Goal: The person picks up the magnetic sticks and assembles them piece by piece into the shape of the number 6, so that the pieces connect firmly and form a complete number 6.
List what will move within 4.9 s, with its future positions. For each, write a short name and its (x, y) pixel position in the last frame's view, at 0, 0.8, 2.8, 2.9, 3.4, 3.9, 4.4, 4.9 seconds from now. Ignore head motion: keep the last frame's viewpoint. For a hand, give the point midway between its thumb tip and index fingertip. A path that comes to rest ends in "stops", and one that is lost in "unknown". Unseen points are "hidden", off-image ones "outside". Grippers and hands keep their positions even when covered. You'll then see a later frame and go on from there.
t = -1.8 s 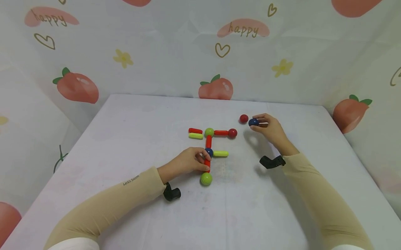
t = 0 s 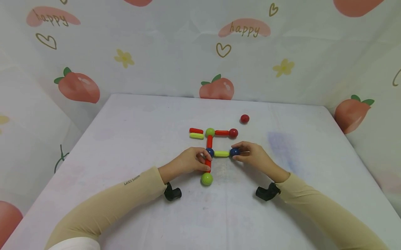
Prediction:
left hand: (208, 166) (209, 156) (220, 155) (220, 155) (211, 148) (202, 149) (204, 152) (192, 125)

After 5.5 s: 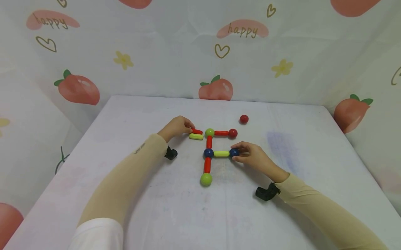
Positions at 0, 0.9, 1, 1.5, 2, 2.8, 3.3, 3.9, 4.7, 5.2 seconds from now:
red magnetic stick: (195, 131) (194, 133) (196, 136) (208, 156) (220, 168) (223, 173) stops
left hand: (191, 131) (189, 132) (190, 135) (201, 156) (213, 167) (217, 173) (217, 172) (203, 152) (206, 157) (206, 157)

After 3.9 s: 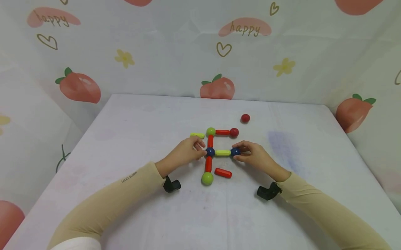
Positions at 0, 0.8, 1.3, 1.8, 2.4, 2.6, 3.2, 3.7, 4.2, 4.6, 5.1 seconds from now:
right hand: (232, 154) (232, 154) (234, 150) (223, 167) (221, 173) (220, 174) (219, 175) (220, 177) (220, 182) stops

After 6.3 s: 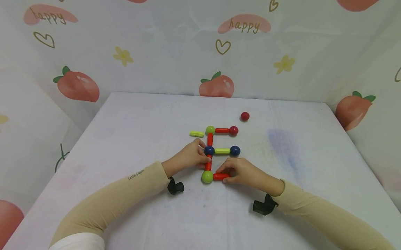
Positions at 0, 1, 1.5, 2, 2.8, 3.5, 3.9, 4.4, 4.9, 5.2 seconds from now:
yellow magnetic stick: (197, 134) (197, 134) (197, 134) (197, 134) (197, 134) (197, 134) (197, 134) (199, 128) (219, 151) (224, 164)
left hand: (207, 155) (206, 155) (207, 155) (207, 155) (206, 153) (190, 132) (191, 135) (193, 130) (213, 153) (217, 166)
right hand: (219, 180) (223, 169) (227, 155) (233, 146) (233, 151) (233, 151) unknown

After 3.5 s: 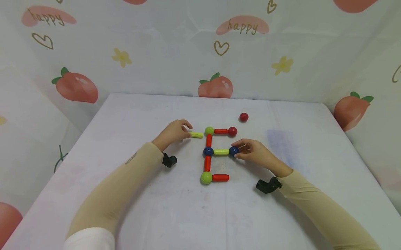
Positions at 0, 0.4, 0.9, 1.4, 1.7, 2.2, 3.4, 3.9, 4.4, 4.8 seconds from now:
yellow magnetic stick: (196, 135) (196, 135) (198, 129) (217, 152) (223, 164) (223, 168) stops
left hand: (189, 133) (190, 136) (192, 131) (212, 154) (216, 167) (218, 171) (205, 152) stops

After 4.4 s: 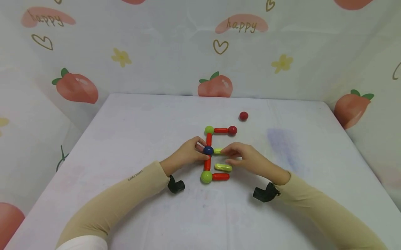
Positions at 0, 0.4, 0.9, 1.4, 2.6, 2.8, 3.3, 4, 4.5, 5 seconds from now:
yellow magnetic stick: (223, 167) (222, 167) (223, 167) (234, 158) (238, 164) stops
right hand: (223, 159) (217, 167) (218, 169) (231, 159) (237, 163) stops

